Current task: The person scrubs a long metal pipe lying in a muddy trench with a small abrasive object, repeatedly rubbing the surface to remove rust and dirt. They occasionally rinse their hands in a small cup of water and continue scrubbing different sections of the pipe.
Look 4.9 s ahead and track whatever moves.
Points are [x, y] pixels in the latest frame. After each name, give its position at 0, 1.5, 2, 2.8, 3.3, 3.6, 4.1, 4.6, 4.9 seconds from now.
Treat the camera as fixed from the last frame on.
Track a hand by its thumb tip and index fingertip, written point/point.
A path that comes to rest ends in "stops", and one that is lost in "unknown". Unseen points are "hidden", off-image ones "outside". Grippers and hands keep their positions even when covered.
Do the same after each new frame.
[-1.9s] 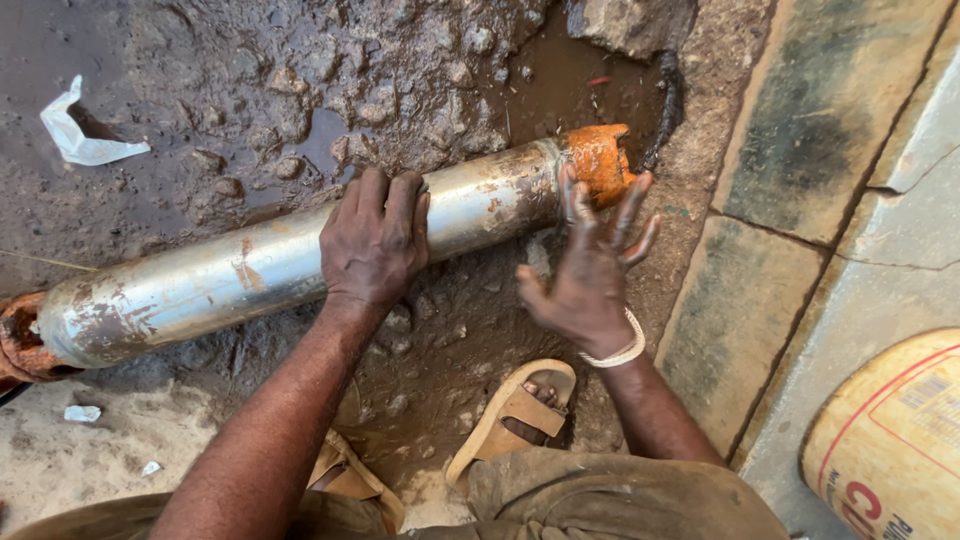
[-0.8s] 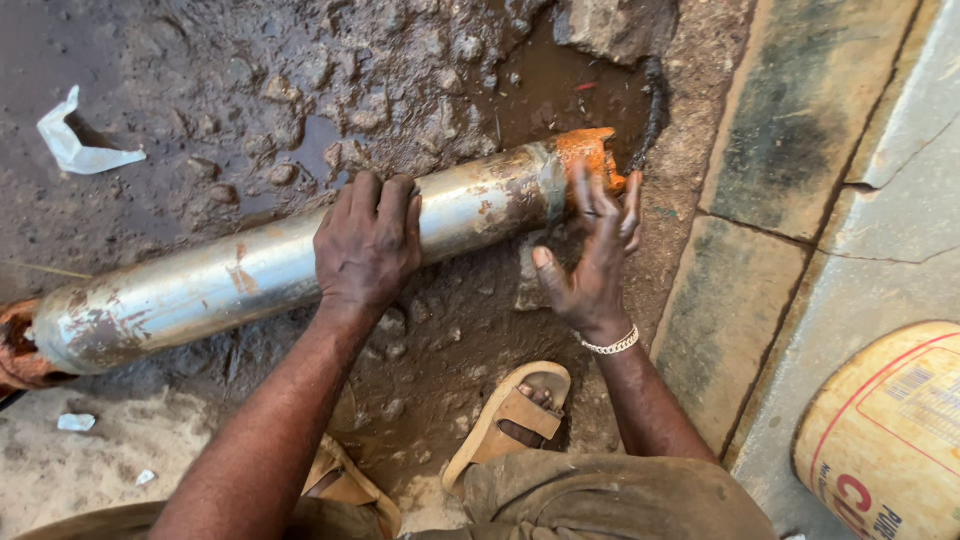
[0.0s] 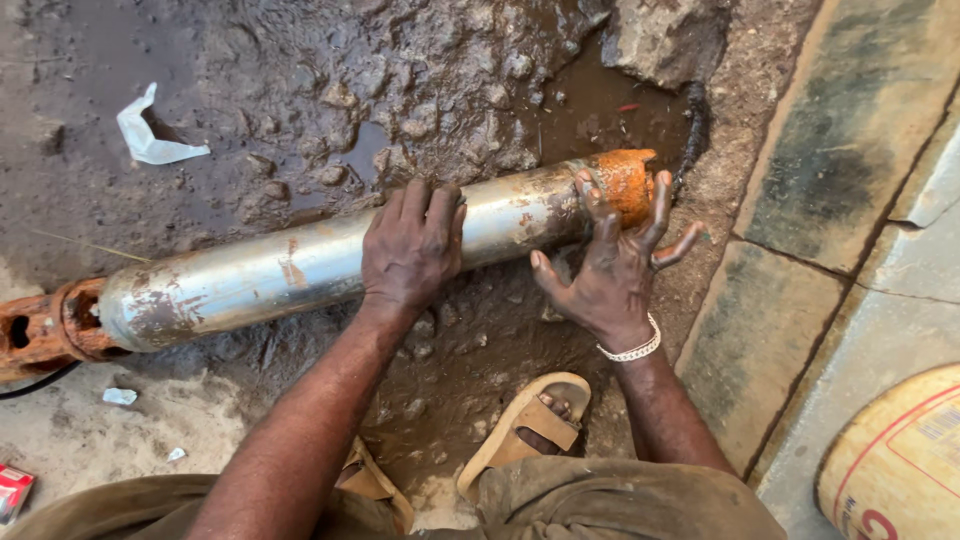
right hand: [536, 249]/[607, 184] [530, 277]/[590, 211] [531, 262]/[602, 212] [568, 235]/[605, 176] [544, 243]/[594, 163] [573, 215]/[607, 155] [540, 228]/[586, 160] [594, 147]/[587, 155] [589, 182]/[599, 161]

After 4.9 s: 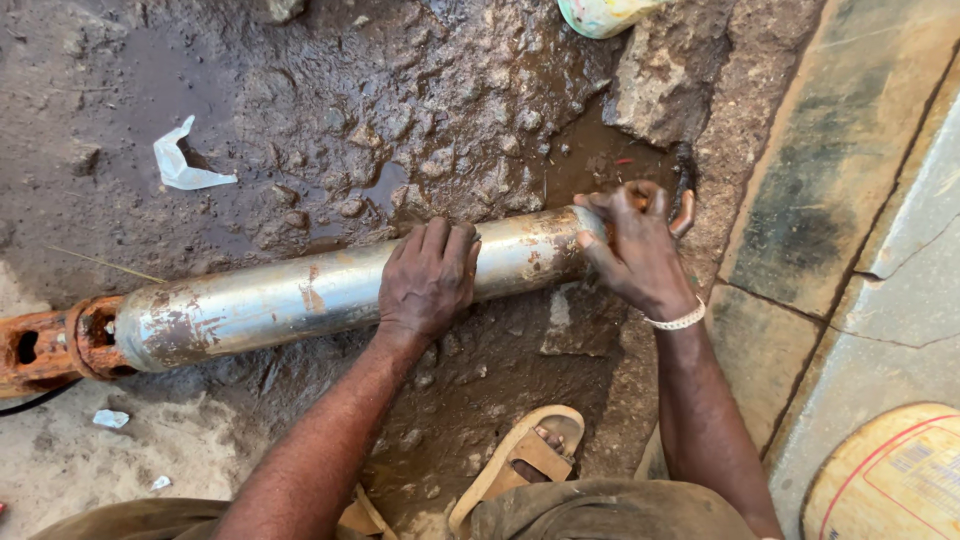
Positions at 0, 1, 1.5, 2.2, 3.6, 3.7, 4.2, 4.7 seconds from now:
long steel pipe with rusty orange ends: [363, 287] [362, 286] [351, 284] [354, 281] [342, 271] [338, 268] [324, 245] [330, 238]
left hand: [471, 245]/[459, 234] [471, 240]/[460, 233] [467, 236]/[452, 230] [473, 230]/[458, 223] [465, 223]/[454, 209] [467, 226]/[457, 214] [455, 221]/[441, 210] [465, 189]/[453, 174]
right hand: [589, 218]/[596, 201] [604, 234]/[598, 206] [551, 273]/[592, 213] [558, 285]/[607, 229] [609, 264]/[660, 214] [662, 215]/[706, 187] [621, 148]/[614, 174] [669, 189]/[640, 165]

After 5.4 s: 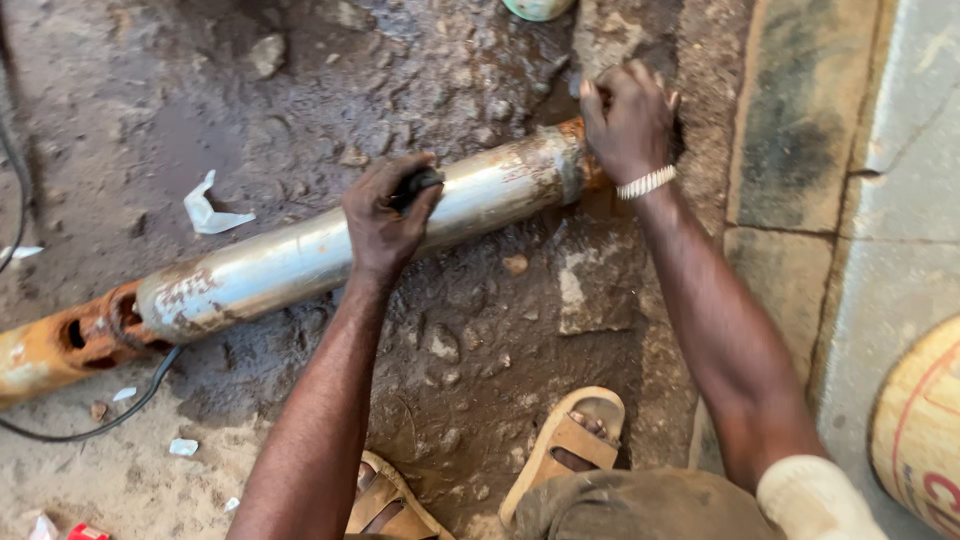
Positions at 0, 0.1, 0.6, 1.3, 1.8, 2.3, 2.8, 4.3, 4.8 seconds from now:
dark lump of putty: [417, 185] [416, 182] [410, 190] [392, 186] [415, 184] [401, 180] [405, 180] hidden hidden
small grey piece of putty: hidden hidden hidden hidden hidden [676, 210] [666, 208] [596, 135] [558, 148]
left hand: [441, 179]/[430, 157] [444, 177]/[428, 162] [439, 190]/[431, 176] [421, 174]/[415, 175] [435, 170]/[429, 176] [420, 163]/[412, 169] [423, 165]/[414, 173] stops
right hand: [589, 85]/[600, 95] [542, 122]/[534, 119] [445, 202]/[437, 185] [520, 225]/[513, 221] [717, 191]/[693, 201] [700, 215]/[689, 202] [684, 208]/[682, 203] [611, 138]/[602, 132] [550, 164]/[562, 141]

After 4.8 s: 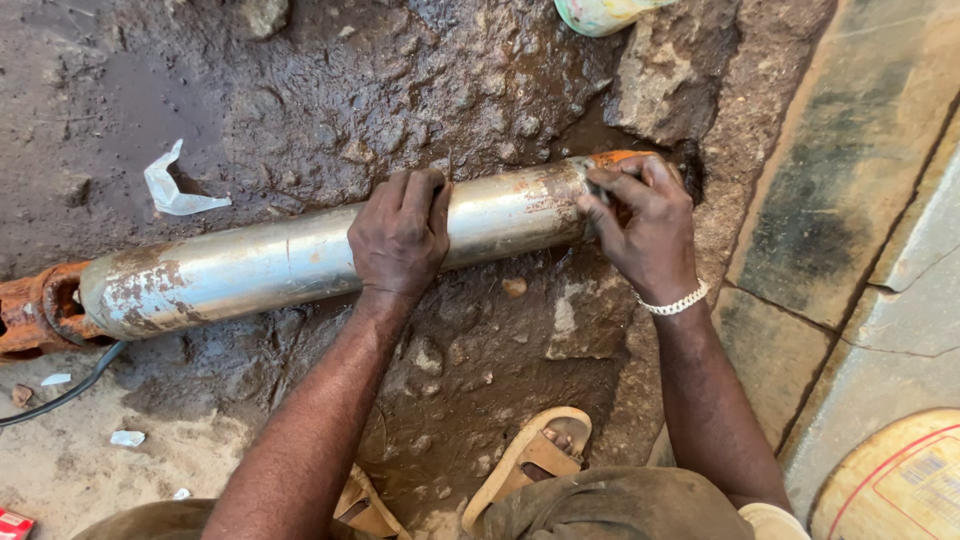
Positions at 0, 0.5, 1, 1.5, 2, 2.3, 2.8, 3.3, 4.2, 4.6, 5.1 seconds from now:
right hand: [580, 203]/[596, 178] [590, 203]/[611, 193] [569, 229]/[613, 163] [561, 252]/[604, 160] [549, 253]/[590, 158] [570, 238]/[593, 155] [544, 251]/[591, 155] [561, 230]/[591, 160] [564, 230]/[588, 161] [568, 212]/[569, 156] [569, 233]/[588, 154]

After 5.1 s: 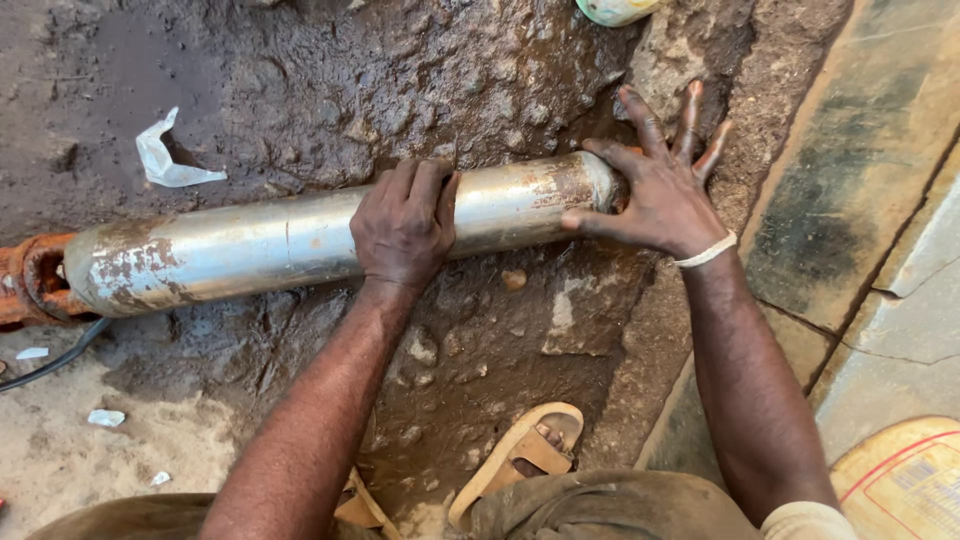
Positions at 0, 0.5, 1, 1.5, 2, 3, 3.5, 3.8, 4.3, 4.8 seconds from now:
long steel pipe with rusty orange ends: [334, 237] [335, 233] [334, 230] [336, 231] [340, 227] [342, 230] [357, 226] [355, 223] [351, 226] [342, 240]
left hand: [455, 171]/[442, 170] [456, 171]/[443, 172] [457, 168]/[443, 167] [450, 161]/[436, 165] [450, 156]/[438, 160] [447, 157]/[434, 161] [446, 156]/[433, 152] [456, 160]/[446, 164] [454, 169]/[442, 170] [444, 169]/[432, 171]
right hand: [572, 230]/[594, 150] [547, 244]/[586, 148] [568, 247]/[594, 146] [536, 260]/[594, 170] [534, 264]/[610, 189] [556, 264]/[640, 209] unknown

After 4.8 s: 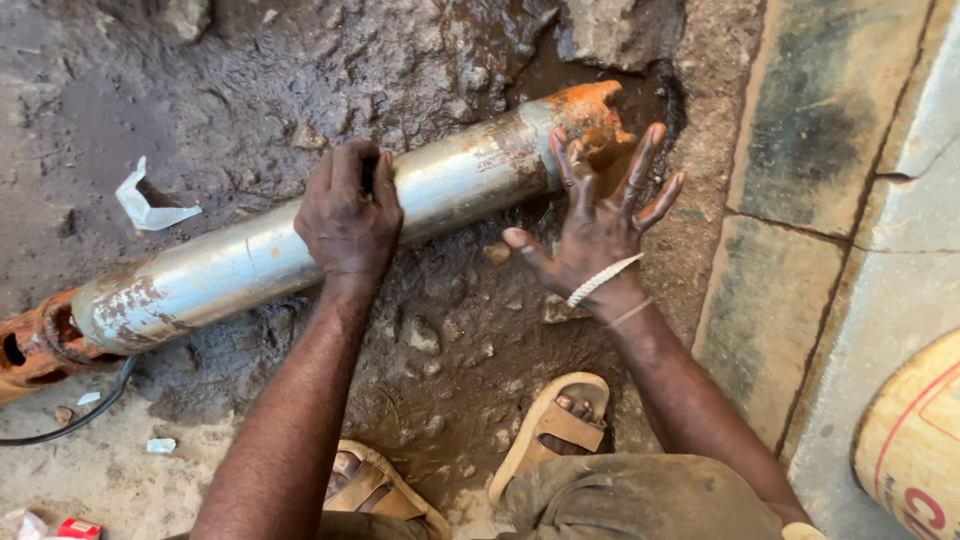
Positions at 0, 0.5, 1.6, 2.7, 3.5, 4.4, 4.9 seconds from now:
long steel pipe with rusty orange ends: [297, 245] [297, 238] [304, 241] [298, 242] [289, 240] [265, 207] [252, 199]
dark lump of putty: hidden hidden hidden hidden [343, 154] [323, 110] [309, 83]
left hand: [380, 155]/[369, 159] [382, 154]/[372, 156] [384, 148]/[373, 153] [381, 146]/[370, 153] [364, 127]/[333, 109] [349, 90]/[336, 84] [329, 77]/[336, 69]
right hand: [521, 244]/[582, 148] [509, 239]/[573, 138] [493, 209]/[549, 117] [498, 245]/[554, 171] [519, 242]/[578, 182] outside [366, 120]/[343, 66]

